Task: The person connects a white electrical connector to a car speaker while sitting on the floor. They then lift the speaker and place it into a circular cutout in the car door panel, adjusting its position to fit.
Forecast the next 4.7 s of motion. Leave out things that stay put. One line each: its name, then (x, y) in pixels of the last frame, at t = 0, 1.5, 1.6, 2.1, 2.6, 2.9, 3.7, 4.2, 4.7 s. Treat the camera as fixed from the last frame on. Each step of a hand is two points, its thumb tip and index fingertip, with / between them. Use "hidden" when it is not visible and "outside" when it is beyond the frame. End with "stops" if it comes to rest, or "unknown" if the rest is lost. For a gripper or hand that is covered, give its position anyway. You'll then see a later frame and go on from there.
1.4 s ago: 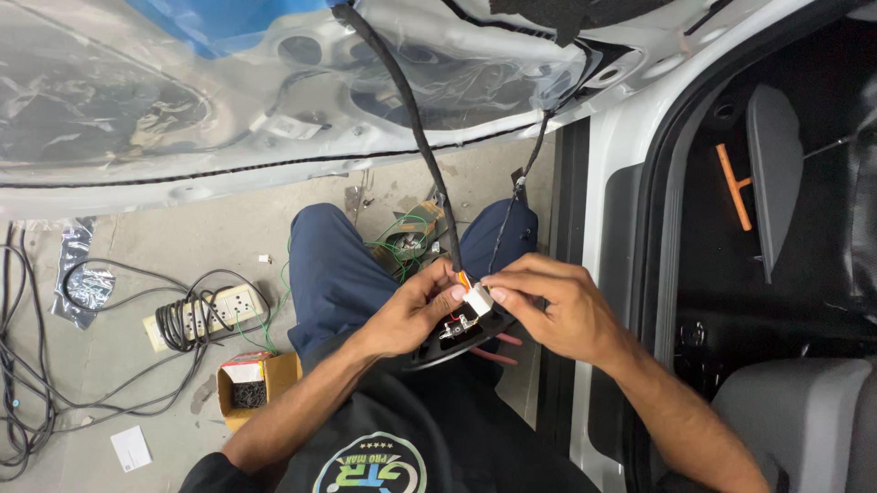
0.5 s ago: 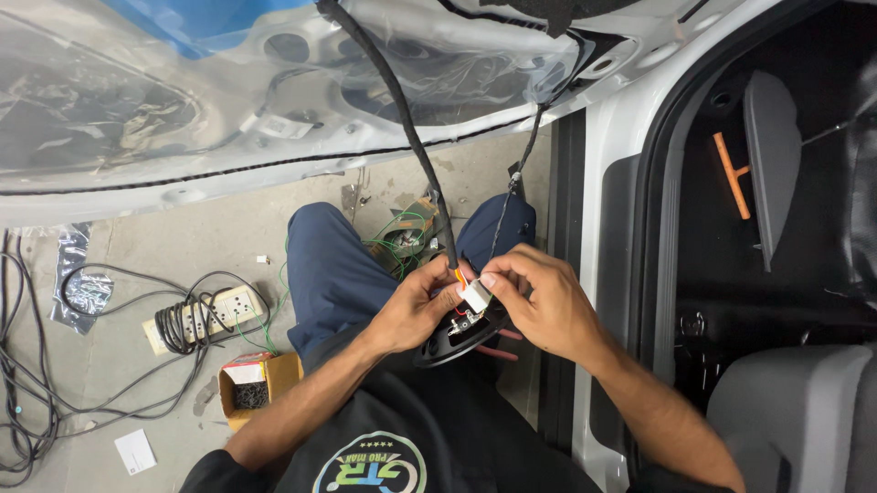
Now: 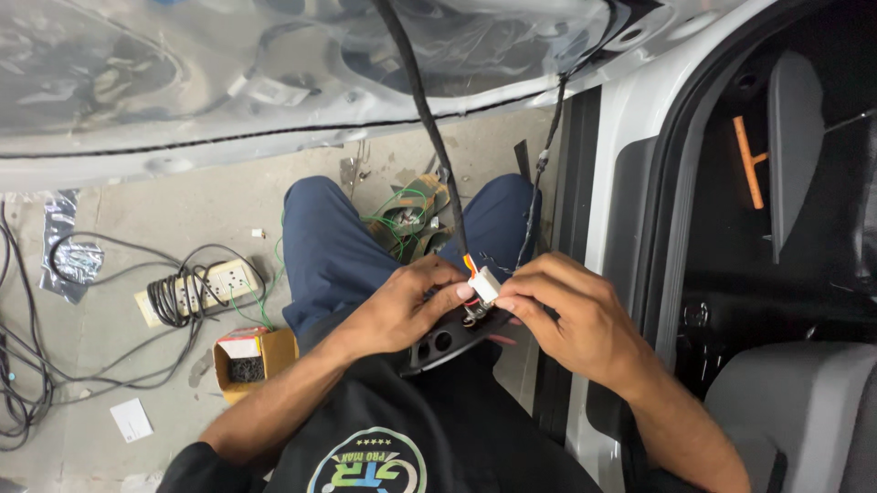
round black car speaker: (449, 337) (452, 339) (452, 339) (453, 317) (457, 328) stops
left hand: (467, 292)/(469, 292) (464, 270)/(448, 286) (466, 274)/(446, 294) (468, 311)/(479, 288) (470, 297)/(469, 286) stops

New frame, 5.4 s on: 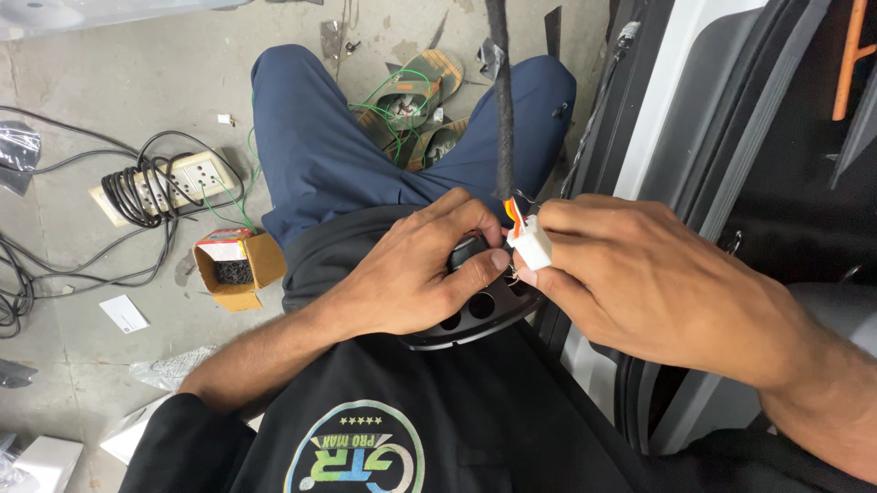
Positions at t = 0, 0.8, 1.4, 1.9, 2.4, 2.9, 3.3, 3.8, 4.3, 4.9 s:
round black car speaker: (478, 300) (479, 297) (474, 283) (471, 282) (464, 285) (460, 280) (461, 289) (463, 292) (467, 289) (471, 295)
white connector on black cable: (530, 244) (528, 245) (528, 244) (530, 242) (531, 242) (531, 245) (528, 246) (524, 249) (523, 250) (511, 238)
left hand: (501, 261)/(492, 247) (503, 254)/(500, 246) (496, 244)/(501, 244) (488, 229)/(490, 226) (485, 211)/(481, 208) (484, 219)/(492, 217) (478, 221)/(479, 245) (482, 218)/(478, 249) (483, 231)/(496, 244) (483, 246)/(493, 229)
right hand: (523, 280)/(529, 264) (544, 251)/(546, 241) (536, 253)/(537, 230) (555, 256)/(544, 227) (551, 232)/(548, 221) (553, 248)/(543, 234) (551, 260)/(542, 250) (555, 275)/(548, 259) (553, 248)/(541, 243) (532, 265)/(531, 239)

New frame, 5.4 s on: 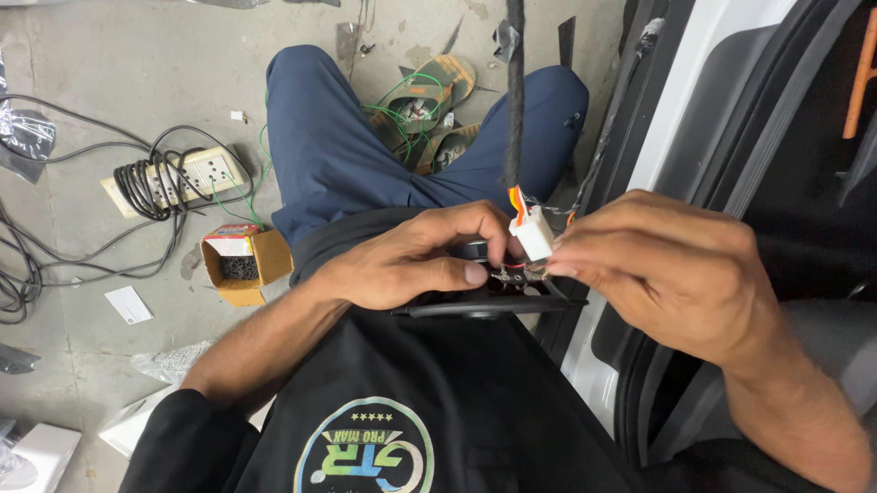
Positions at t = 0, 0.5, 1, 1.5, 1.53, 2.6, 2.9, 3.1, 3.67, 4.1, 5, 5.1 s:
white connector on black cable: (532, 236) (530, 241) (531, 248) (528, 247) (528, 246) (523, 256) (523, 254) (525, 254) (530, 254) (529, 252) stops
left hand: (484, 278)/(498, 265) (493, 297)/(501, 272) (497, 304)/(505, 275) (496, 303)/(506, 281) (497, 303)/(506, 284) (497, 307)/(515, 292) (494, 307)/(513, 295) (497, 308)/(509, 290) (498, 308)/(512, 293) (497, 305)/(512, 290) (494, 298)/(504, 284) (494, 300)/(504, 286)
right hand: (556, 269)/(555, 248) (571, 279)/(537, 273) (558, 270)/(530, 271) (552, 275)/(529, 271) (552, 278)/(528, 272) (533, 298)/(533, 287) (533, 299)/(531, 284) (531, 295)/(535, 278) (531, 303)/(532, 285) (526, 299)/(530, 279) (517, 297)/(511, 277) (517, 303)/(504, 282)

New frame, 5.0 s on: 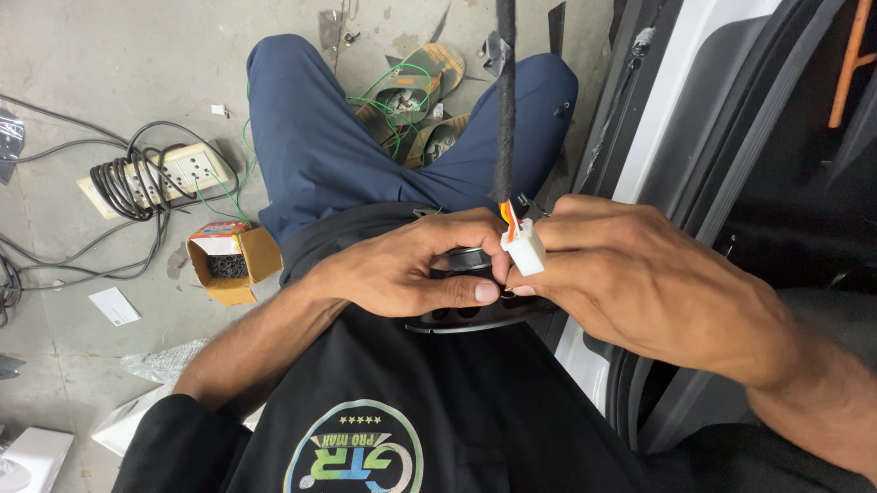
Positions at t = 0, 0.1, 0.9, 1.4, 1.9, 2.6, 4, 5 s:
round black car speaker: (478, 299) (478, 300) (489, 283) (489, 281) (485, 268) (475, 261) stops
white connector on black cable: (523, 248) (523, 248) (509, 240) (509, 227) (502, 235) (487, 222) (485, 230) (489, 231)
thin twisted speaker wire: hidden hidden (593, 147) (596, 134) (585, 136) (554, 121) (541, 124) (547, 126)
left hand: (493, 297)/(503, 282) (493, 299)/(503, 284) (497, 245)/(520, 245) (498, 247)/(518, 246) (488, 230)/(512, 221) (487, 225)/(500, 204) (436, 201)/(459, 191) (466, 205)/(481, 202)
right hand: (517, 296)/(510, 275) (517, 302)/(503, 280) (542, 257)/(538, 243) (542, 253)/(535, 244) (559, 225)/(536, 192) (522, 206)/(510, 220) (506, 203)/(494, 218) (515, 208)/(501, 220)

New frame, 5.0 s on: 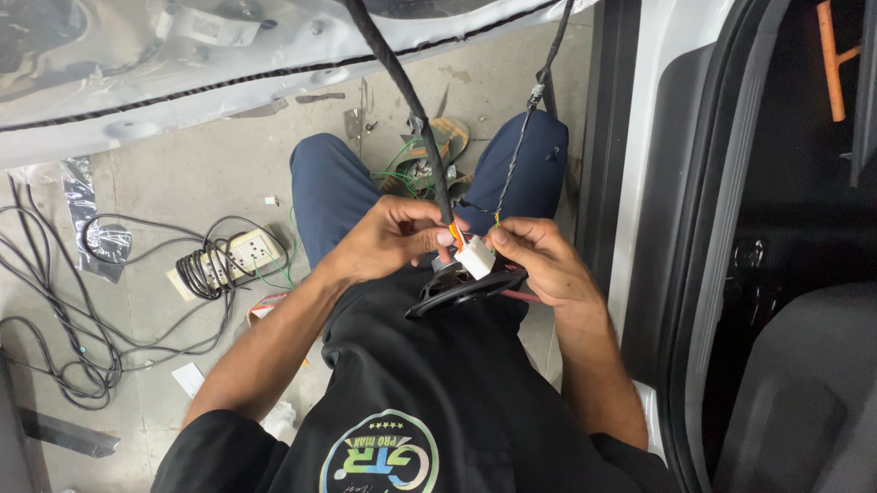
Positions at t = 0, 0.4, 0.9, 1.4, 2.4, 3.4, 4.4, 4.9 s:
round black car speaker: (463, 285) (463, 286) (463, 284) (461, 282) (431, 283) (423, 291) stops
white connector on black cable: (476, 257) (475, 259) (483, 258) (486, 256) (497, 261) (495, 277) stops
left hand: (448, 237)/(463, 233) (452, 233)/(468, 224) (460, 235)/(469, 228) (440, 249)/(463, 209) (434, 284)/(466, 261) (415, 312)/(471, 278) (416, 292)/(467, 275) (418, 291)/(469, 275)
right hand: (498, 235)/(488, 247) (498, 237)/(488, 249) (497, 236)/(487, 250) (497, 235)/(486, 247) (502, 234)/(509, 226) (492, 257)/(462, 273) (488, 259)/(446, 274) (491, 255)/(453, 274)

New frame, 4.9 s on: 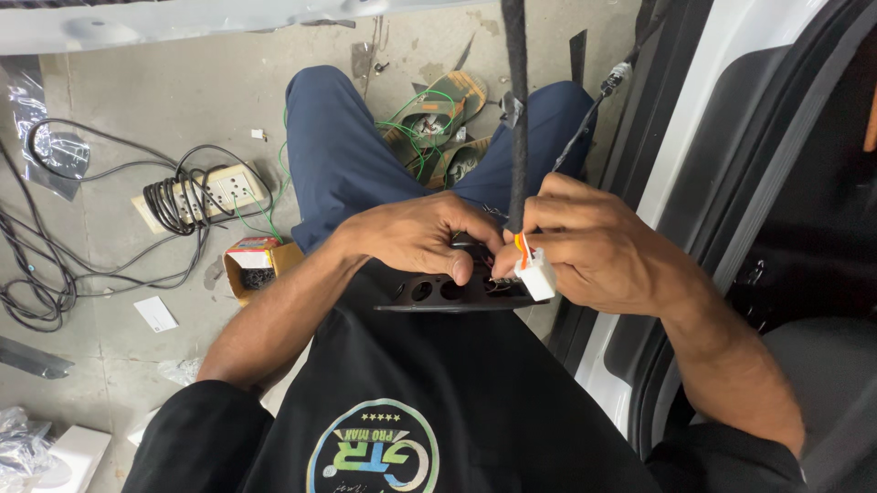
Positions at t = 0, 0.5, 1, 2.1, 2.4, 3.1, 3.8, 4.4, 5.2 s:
round black car speaker: (455, 286) (457, 286) (462, 289) (467, 288) (470, 291) (481, 294) (474, 284) (477, 292) (487, 290)
white connector on black cable: (536, 275) (532, 275) (532, 270) (535, 257) (541, 249) (542, 254) (532, 255) stops
thin twisted speaker wire: (580, 133) (578, 144) (584, 145) (586, 159) (585, 155) (589, 154) (585, 151) (584, 155) (596, 139)
left hand: (460, 285)/(501, 267) (472, 271)/(502, 264) (490, 246)/(492, 256) (491, 240)/(505, 260) (491, 252)/(496, 279) (505, 259)/(521, 258) (492, 248)/(504, 244) (497, 252)/(504, 275) (500, 252)/(508, 239)
right hand: (533, 251)/(492, 268) (510, 271)/(501, 270) (510, 276)/(502, 269) (555, 251)/(557, 243) (543, 256)/(548, 251) (556, 246)/(552, 241) (549, 243)/(546, 236) (537, 261)/(539, 258) (540, 234)/(535, 226)

